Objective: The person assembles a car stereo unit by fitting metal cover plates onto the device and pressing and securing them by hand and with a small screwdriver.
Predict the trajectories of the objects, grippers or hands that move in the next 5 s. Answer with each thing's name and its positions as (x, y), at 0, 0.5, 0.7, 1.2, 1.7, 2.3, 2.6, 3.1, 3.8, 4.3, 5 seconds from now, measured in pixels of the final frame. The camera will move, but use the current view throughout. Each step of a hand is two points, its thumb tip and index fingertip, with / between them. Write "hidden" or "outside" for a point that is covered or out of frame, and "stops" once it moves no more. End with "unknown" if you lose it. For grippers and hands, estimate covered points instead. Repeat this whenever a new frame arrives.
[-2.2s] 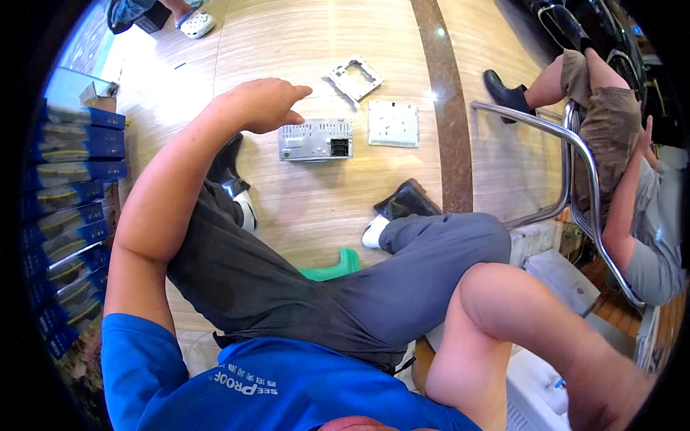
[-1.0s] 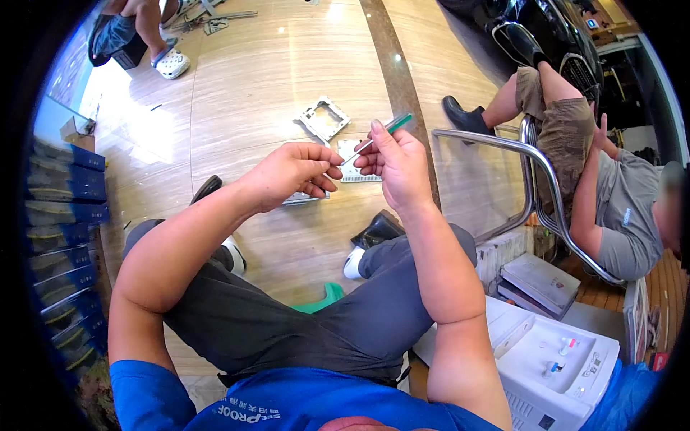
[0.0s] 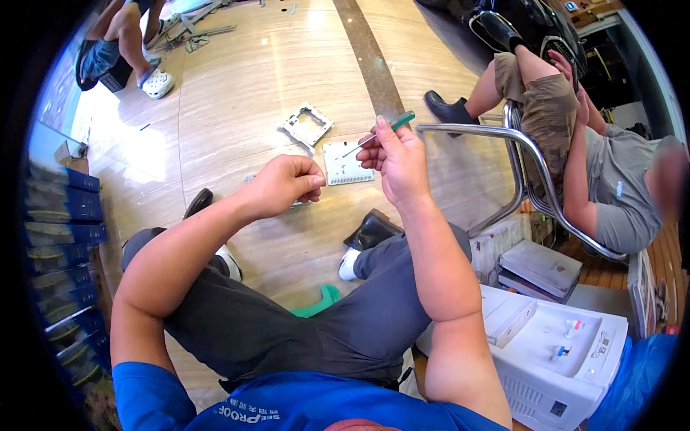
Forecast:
small green-handled screwdriver: (378, 134) (377, 132) (396, 121) (346, 128) (374, 123) (324, 116) (310, 122) (314, 125) (395, 101) (361, 141) (345, 155)
left hand: (322, 178)/(320, 187) (315, 184)/(310, 190) (314, 180)/(312, 183) (306, 177)/(300, 188) (112, 164)/(119, 155) (179, 296)/(179, 274) (197, 283)/(178, 230) (300, 139)/(314, 129) (261, 145)/(259, 131) (284, 153)/(282, 137) (283, 158)/(277, 148)
right hand: (381, 118)/(373, 132) (372, 119)/(363, 134) (369, 120)/(362, 131) (342, 124)/(340, 138) (374, 115)/(366, 127) (317, 102)/(312, 113) (297, 119)/(295, 124) (308, 121)/(305, 118) (402, 102)/(395, 91) (356, 146)/(359, 135) (341, 160)/(344, 160)

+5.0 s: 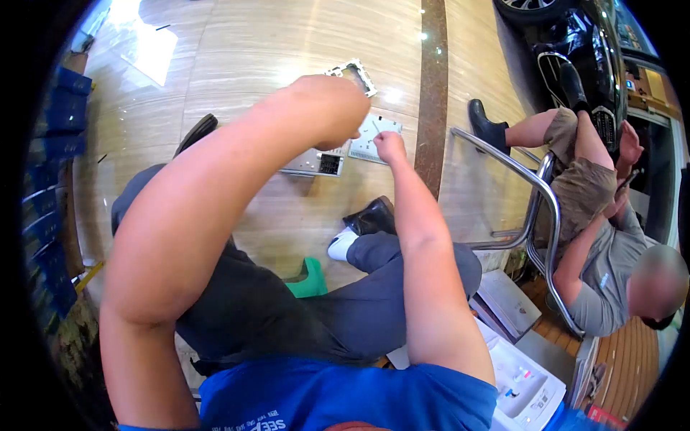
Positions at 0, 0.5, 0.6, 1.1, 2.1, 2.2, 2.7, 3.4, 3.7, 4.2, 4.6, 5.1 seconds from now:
small green-handled screwdriver: (381, 135) (371, 128) (369, 125) (367, 123) (421, 109) (428, 125) (431, 99) (443, 103) (442, 115) (433, 123) (414, 110) (383, 103)
left hand: (346, 137)/(340, 118) (331, 131)/(328, 113) (328, 131)/(326, 114) (330, 131)/(323, 117) (388, 128)/(395, 105) (394, 136)/(395, 120) (396, 102)/(385, 94) (422, 106)/(420, 101) (426, 120)/(423, 114) (418, 126)/(414, 120) (396, 114)/(389, 107) (326, 98)/(317, 92)
right hand: (375, 138)/(377, 139) (368, 130)/(370, 130) (367, 128)/(369, 128) (371, 128)/(369, 127) (398, 111)/(399, 98) (403, 120)/(404, 107) (416, 101)/(412, 95) (436, 110)/(430, 108) (442, 123)/(437, 125) (431, 132)/(428, 133) (405, 120)/(405, 121) (371, 112)/(374, 112)

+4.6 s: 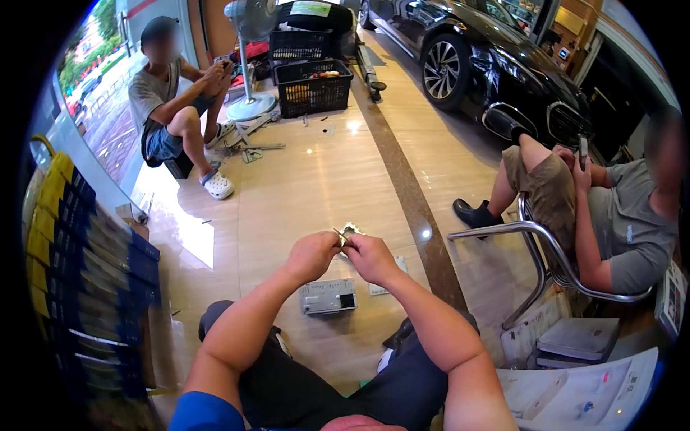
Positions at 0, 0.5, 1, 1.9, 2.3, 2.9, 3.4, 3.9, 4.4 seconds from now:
small green-handled screwdriver: (347, 242) (335, 246) (327, 266) (326, 300) (325, 302) (322, 299) (326, 300) (330, 288) (336, 297)
left hand: (339, 249)/(337, 247) (308, 254)/(304, 253) (291, 282)/(287, 270) (299, 267)/(298, 258) (301, 268)/(300, 260) (303, 270)/(306, 266) (307, 270)/(307, 264) (303, 271)/(302, 261) (306, 276)/(305, 265)
right hand: (343, 250)/(347, 250) (330, 253)/(334, 253) (324, 273)/(328, 272) (329, 305)/(332, 303) (329, 306)/(333, 303) (326, 305)/(330, 302) (328, 306)/(333, 302) (340, 294)/(337, 291) (341, 298)/(341, 298)

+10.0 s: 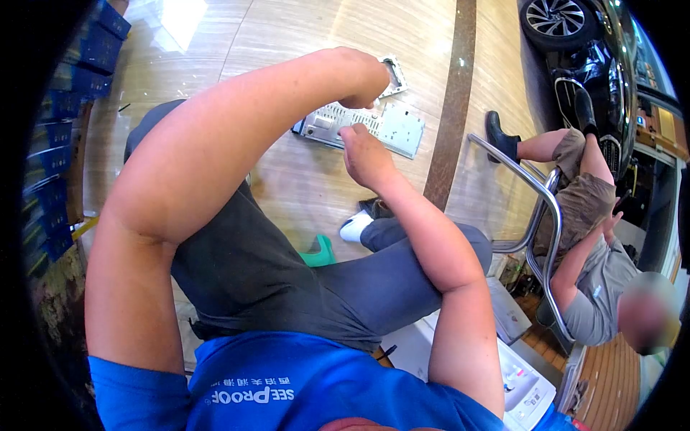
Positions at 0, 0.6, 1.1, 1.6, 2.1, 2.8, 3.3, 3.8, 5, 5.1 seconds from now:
left hand: (363, 106)/(362, 91) (364, 107)/(361, 94) (364, 106)/(361, 92) (365, 104)/(368, 91) (369, 125)/(379, 101) (367, 123)/(377, 101) (359, 124)/(366, 103) (354, 130)/(354, 115) (350, 132)/(352, 124) (350, 133)/(351, 123)

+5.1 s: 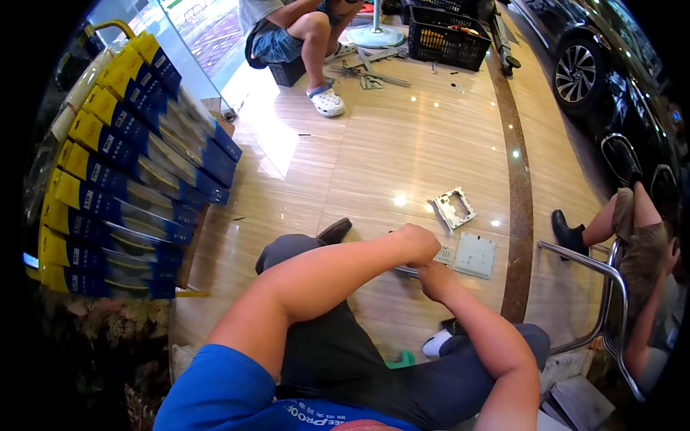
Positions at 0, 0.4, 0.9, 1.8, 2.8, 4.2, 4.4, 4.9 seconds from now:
left hand: (419, 261)/(421, 253) (419, 260)/(421, 253) (420, 259)/(422, 254) (442, 268)/(455, 250) (440, 270)/(460, 245) (432, 249)/(444, 227) (431, 246)/(439, 226) (429, 254)/(436, 236)
right hand: (426, 274)/(423, 271) (425, 273)/(421, 270) (423, 275)/(421, 272) (418, 269)/(415, 265) (411, 263)/(415, 267) (425, 266)/(422, 263) stops

